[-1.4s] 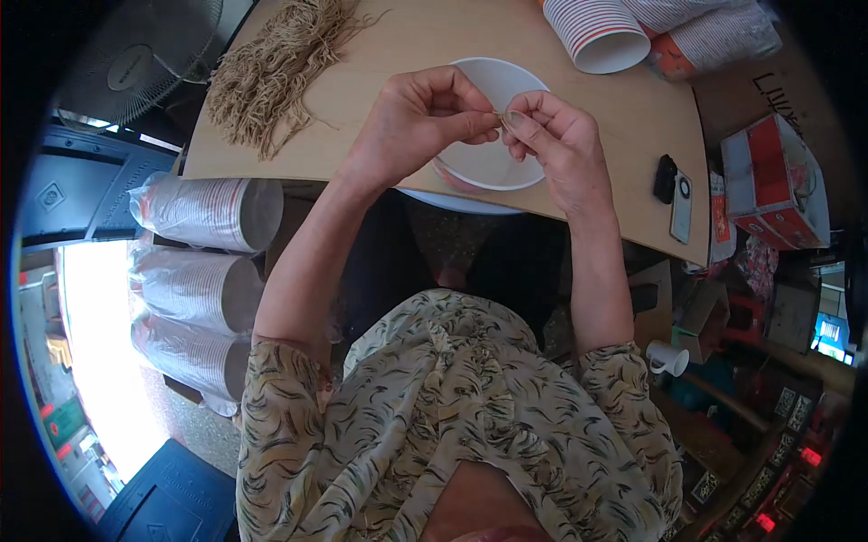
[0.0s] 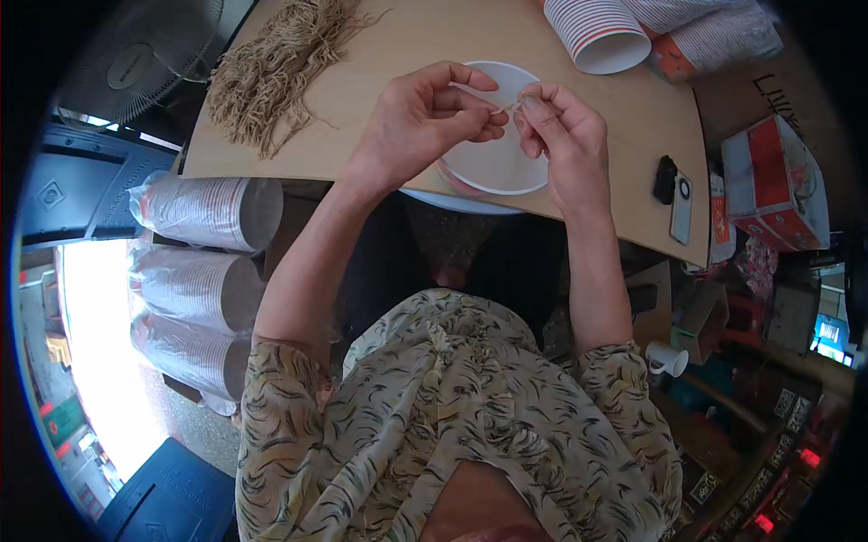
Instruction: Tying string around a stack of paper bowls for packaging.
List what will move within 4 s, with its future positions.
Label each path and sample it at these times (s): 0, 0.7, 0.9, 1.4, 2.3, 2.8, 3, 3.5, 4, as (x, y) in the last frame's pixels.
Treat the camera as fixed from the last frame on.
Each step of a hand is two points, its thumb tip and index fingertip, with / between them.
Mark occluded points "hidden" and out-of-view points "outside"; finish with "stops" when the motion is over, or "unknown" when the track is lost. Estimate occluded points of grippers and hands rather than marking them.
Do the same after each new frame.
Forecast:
white paper bowl: (496, 130) (504, 123) (504, 124) (509, 126) (508, 125) (506, 127) (501, 124) (504, 126) (524, 134)
piece of tan twine: (509, 108) (519, 104) (518, 111) (522, 121) (523, 116) (528, 109) (514, 117) (535, 101) (551, 106)
left hand: (483, 109)/(490, 88) (499, 118)/(505, 94) (497, 116)/(502, 98) (505, 125)/(506, 103) (497, 121)/(495, 99) (499, 121)/(500, 98) (500, 119)/(505, 92) (437, 102)/(439, 92) (476, 137)/(470, 107)
right hand: (528, 97)/(517, 99) (546, 97)/(524, 96) (537, 109)/(521, 102) (528, 119)/(526, 115) (557, 101)/(544, 108) (550, 99)/(535, 102) (524, 120)/(521, 122) (598, 111)/(593, 110) (649, 124)/(638, 115)

